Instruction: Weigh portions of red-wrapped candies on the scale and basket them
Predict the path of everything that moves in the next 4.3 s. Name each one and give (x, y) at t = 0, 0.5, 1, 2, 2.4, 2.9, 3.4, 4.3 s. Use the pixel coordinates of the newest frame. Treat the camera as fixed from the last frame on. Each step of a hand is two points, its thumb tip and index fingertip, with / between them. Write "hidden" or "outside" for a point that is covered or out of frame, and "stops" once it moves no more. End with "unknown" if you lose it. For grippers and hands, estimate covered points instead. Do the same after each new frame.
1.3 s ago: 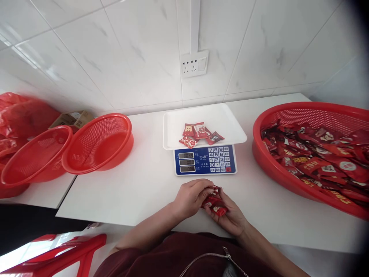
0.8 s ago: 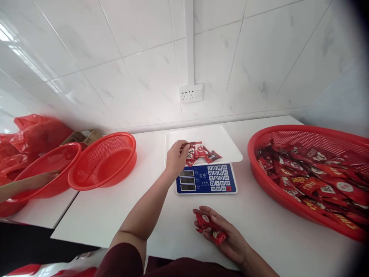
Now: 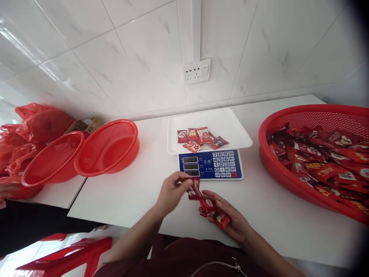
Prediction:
handful of red candies: (213, 212) (253, 210) (305, 178) (234, 206) (235, 205) (232, 205) (232, 207) (232, 208)
pair of red candies: (187, 135) (187, 135) (187, 135) (191, 134) (168, 116) (136, 143) stops
bright red candy packets: (197, 142) (197, 142) (197, 142) (197, 142) (197, 142) (197, 142) (192, 133) (141, 147)
left hand: (190, 180)/(191, 180) (176, 170)/(173, 158) (140, 157)/(134, 153) (198, 140)/(196, 134) (173, 118)/(172, 116) (193, 142)/(195, 125) (194, 135)/(197, 127) (223, 145)/(213, 121)
right hand: (214, 199)/(203, 192) (254, 206)/(242, 194) (283, 180)/(285, 166) (229, 199)/(217, 194) (231, 198)/(217, 194) (227, 200)/(214, 195) (226, 202)/(216, 199) (226, 203)/(216, 199)

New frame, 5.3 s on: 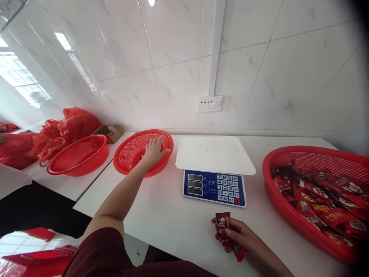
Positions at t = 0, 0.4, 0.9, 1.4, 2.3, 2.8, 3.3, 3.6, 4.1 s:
handful of red candies: (228, 235) (229, 231) (224, 185) (214, 154) hidden hidden hidden hidden hidden
red candy with round logo: hidden hidden hidden (191, 225) (205, 224) (214, 217) (200, 156) stops
left hand: (168, 149)/(164, 137) (155, 158)/(154, 149) (216, 182)/(221, 177) (201, 147)/(201, 143) (206, 234)/(212, 220) (217, 220)/(215, 212) (216, 224)/(217, 218) (217, 227)/(219, 223) (220, 227)/(222, 225)
right hand: (223, 228)/(211, 222) (225, 223)/(214, 218) (224, 173)/(219, 174) (211, 150)/(210, 147) (216, 221)/(212, 221) (220, 216)/(221, 228) (220, 160)/(221, 156) (279, 177)/(281, 169) (309, 196)/(300, 177)

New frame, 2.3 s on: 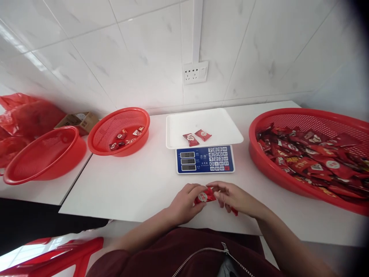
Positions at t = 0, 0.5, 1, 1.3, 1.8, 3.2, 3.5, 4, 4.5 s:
red candy with round logo: (204, 196) (212, 188) (190, 133) stops
red candy with white label: hidden hidden hidden hidden hidden (229, 131) (184, 125) stops
left hand: (204, 204)/(209, 190) (215, 191)/(211, 183) (213, 193)/(212, 188) (214, 195)/(215, 191) (217, 195)/(217, 192) (215, 198)/(217, 193) stops
right hand: (212, 191)/(208, 191) (216, 186)/(217, 195) (212, 134)/(212, 130) (269, 140)/(269, 132) (285, 152)/(278, 137) (228, 131)/(229, 135) (212, 133)/(206, 123) unknown

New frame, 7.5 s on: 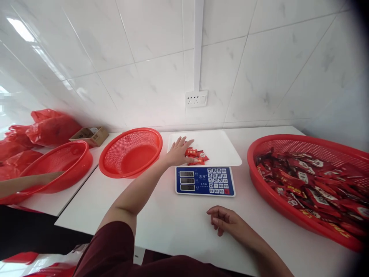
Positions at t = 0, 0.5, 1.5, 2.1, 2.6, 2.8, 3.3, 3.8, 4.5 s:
red candy with white label: (183, 145) (182, 144) (124, 170) stops
dark red candy packet: (186, 159) (186, 159) (186, 159) (186, 156) (139, 157) stops
red candies with yellow lettering: (195, 156) (195, 156) (195, 156) (195, 156) (195, 156) (201, 158) (187, 144) (162, 148) (135, 153)
left hand: (196, 159)/(193, 142) (181, 145)/(184, 146) (175, 147)/(179, 146) (180, 157)/(186, 152) (190, 157)/(189, 147) (208, 162)/(206, 155) (192, 145)/(185, 145) (155, 157)/(154, 149) (214, 180)/(214, 170)
right hand: (211, 218)/(206, 215) (211, 218)/(205, 216) (211, 219)/(205, 215) (212, 218)/(206, 214) (212, 217)/(206, 213) (213, 216)/(207, 212) (213, 218)/(207, 213) (218, 220)/(212, 215) (318, 191)/(307, 176)

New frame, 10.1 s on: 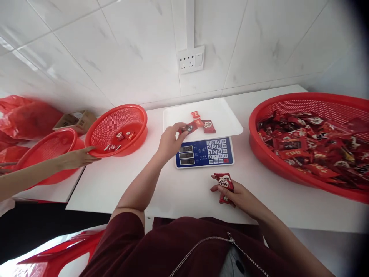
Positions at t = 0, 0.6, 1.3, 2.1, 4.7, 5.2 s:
small bunch of red candies: (224, 185) (224, 187) (219, 192) (220, 189) hidden hidden
left hand: (185, 133)/(187, 127) (214, 131)/(209, 116) (215, 184)/(218, 184) (197, 139)/(202, 133) (193, 172)/(198, 169) (149, 148)/(148, 143)
right hand: (217, 185)/(210, 178) (217, 185)/(212, 178) (209, 188)/(208, 191) (219, 180)/(213, 181) unknown

